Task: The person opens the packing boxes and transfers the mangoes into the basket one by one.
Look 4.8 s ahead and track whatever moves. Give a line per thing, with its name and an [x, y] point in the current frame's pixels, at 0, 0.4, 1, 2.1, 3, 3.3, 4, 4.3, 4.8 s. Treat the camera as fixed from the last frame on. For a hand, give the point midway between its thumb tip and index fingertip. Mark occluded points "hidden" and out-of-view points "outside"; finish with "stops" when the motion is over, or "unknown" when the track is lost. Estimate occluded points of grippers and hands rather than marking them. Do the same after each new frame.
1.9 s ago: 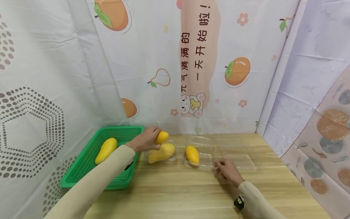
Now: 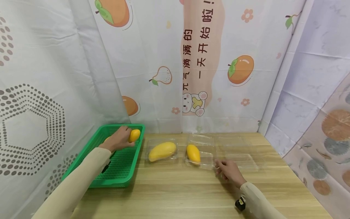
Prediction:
small yellow mango: [134, 136] [130, 138] [126, 145] [126, 152] [128, 146] [127, 147] [127, 150] stops
left hand: [129, 141] [125, 144] [122, 152] [123, 157] [125, 151] [125, 150] [123, 140] [122, 134] [141, 128]

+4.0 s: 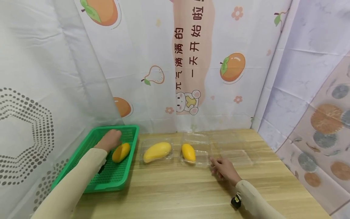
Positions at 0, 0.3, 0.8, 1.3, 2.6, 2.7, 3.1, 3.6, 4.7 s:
left hand: [117, 143] [115, 137] [135, 130] [153, 136] [175, 143] [175, 144] [180, 145] [185, 149] [187, 155]

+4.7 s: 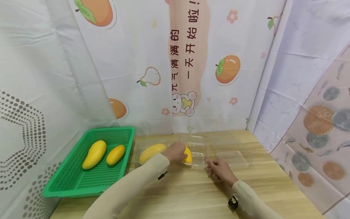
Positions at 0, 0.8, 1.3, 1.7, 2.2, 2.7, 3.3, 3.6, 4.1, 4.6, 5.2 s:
small yellow mango: [188, 156] [189, 156] [191, 155] [193, 156] [193, 155] [193, 154] [192, 154] [192, 153] [191, 152] [190, 149] [189, 147]

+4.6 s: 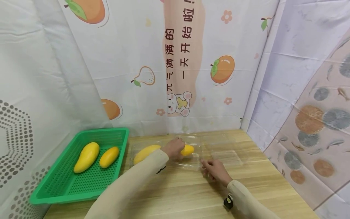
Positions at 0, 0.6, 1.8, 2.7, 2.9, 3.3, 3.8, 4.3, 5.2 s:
small yellow mango: [186, 150] [184, 148] [180, 145] [175, 144] [172, 143] [168, 142] [163, 142] [158, 143] [149, 141]
left hand: [181, 155] [180, 153] [174, 150] [170, 149] [167, 148] [162, 147] [157, 147] [152, 148] [143, 147]

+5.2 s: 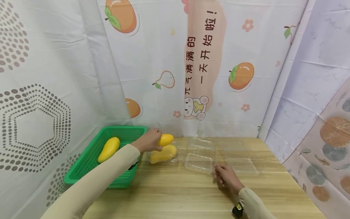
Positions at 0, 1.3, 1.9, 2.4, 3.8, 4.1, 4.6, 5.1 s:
small yellow mango: [165, 140] [148, 139] [136, 144] [130, 147] [110, 166] [106, 168] [104, 170] [103, 171]
left hand: [159, 145] [142, 145] [130, 149] [122, 154] [99, 171] [97, 173] [95, 175] [93, 175]

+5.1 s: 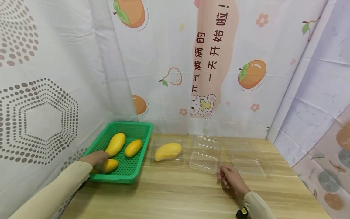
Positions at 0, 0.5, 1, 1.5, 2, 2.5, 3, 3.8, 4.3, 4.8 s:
left hand: [99, 170] [105, 169] [123, 150] [144, 147] [159, 150] [174, 151] [183, 153] [181, 156] [173, 154] [167, 153]
right hand: [220, 172] [220, 172] [220, 172] [222, 171] [223, 173] [221, 172] [217, 169] [213, 168] [205, 166] [200, 163]

